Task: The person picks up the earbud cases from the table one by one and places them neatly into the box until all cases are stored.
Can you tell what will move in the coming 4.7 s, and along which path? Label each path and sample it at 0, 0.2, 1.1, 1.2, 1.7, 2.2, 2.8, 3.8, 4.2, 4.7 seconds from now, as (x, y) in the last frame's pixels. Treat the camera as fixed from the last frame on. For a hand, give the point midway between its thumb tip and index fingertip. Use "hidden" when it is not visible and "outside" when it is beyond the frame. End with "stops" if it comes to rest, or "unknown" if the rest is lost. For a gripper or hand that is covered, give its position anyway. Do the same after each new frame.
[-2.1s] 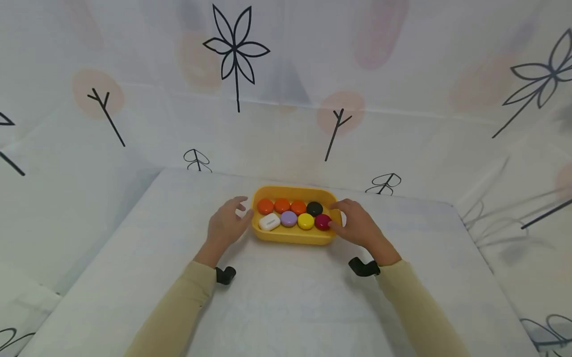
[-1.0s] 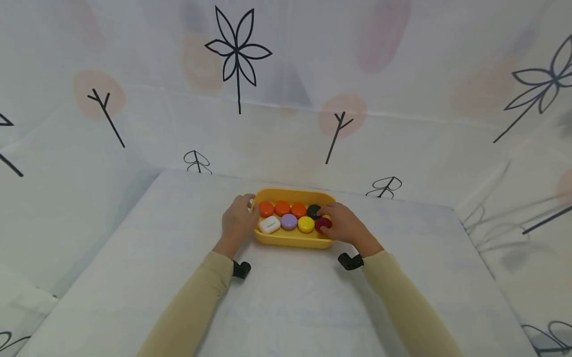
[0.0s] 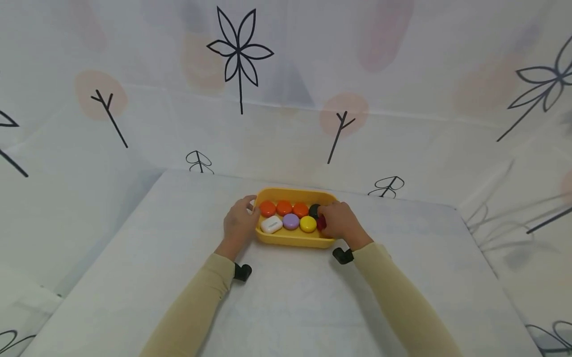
magenta round earbud case: (323, 223) (322, 223) (323, 222) (323, 222) (322, 217) (315, 218) (307, 222) (291, 236) (287, 242) (283, 252)
right hand: (329, 227) (328, 227) (328, 228) (328, 227) (326, 222) (318, 221) (311, 225) (293, 239) (289, 246) (286, 257)

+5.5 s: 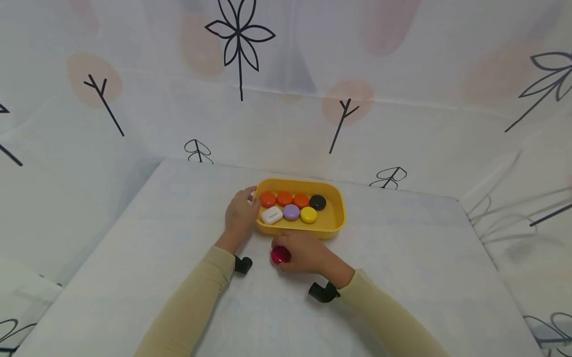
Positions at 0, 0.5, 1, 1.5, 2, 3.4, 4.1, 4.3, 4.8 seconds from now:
right hand: (284, 259) (285, 261) (286, 262) (286, 262) (284, 257) (296, 227) (306, 213) (307, 211) (311, 208)

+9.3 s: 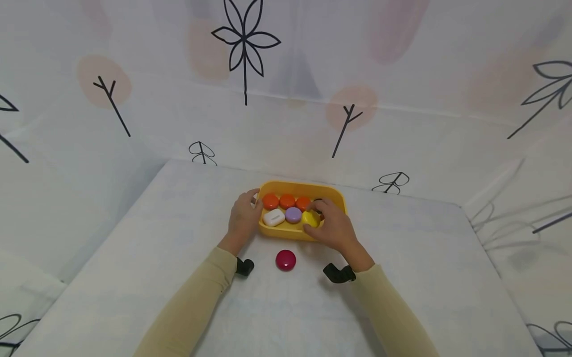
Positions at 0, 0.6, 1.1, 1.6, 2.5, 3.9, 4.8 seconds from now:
yellow round earbud case: (311, 219) (313, 225) (313, 231) (312, 238) (308, 252) (306, 261) (306, 262)
right hand: (314, 220) (316, 226) (316, 232) (315, 240) (310, 255) (308, 266) (305, 251)

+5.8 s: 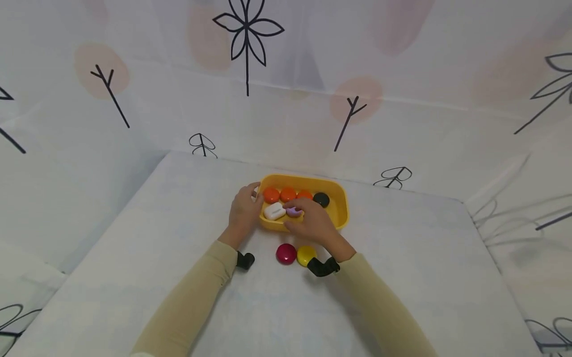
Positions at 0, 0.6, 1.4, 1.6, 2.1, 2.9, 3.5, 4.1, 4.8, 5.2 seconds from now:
white earbud case: (275, 211) (275, 211) (274, 211) (274, 211) (274, 211) (276, 202) (277, 198) (279, 204) (284, 207) (283, 209)
right hand: (293, 216) (280, 210) (280, 212) (279, 212) (280, 212) (282, 205) (284, 200) (287, 205) (291, 208) (290, 211)

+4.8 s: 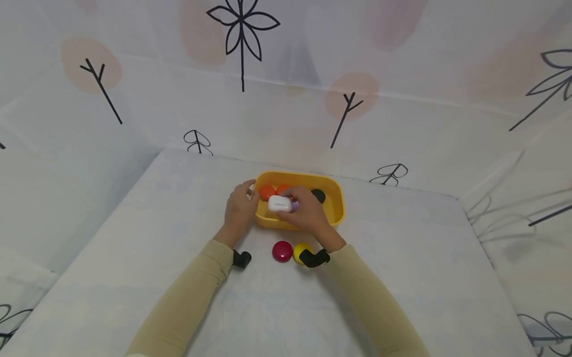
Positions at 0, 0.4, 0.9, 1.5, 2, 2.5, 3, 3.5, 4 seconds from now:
white earbud case: (280, 204) (279, 206) (281, 209) (287, 213) (294, 218) (304, 225) (321, 237) (327, 248) (326, 252)
right hand: (287, 206) (286, 208) (288, 211) (295, 214) (301, 219) (311, 227) (328, 239) (334, 251) (333, 254)

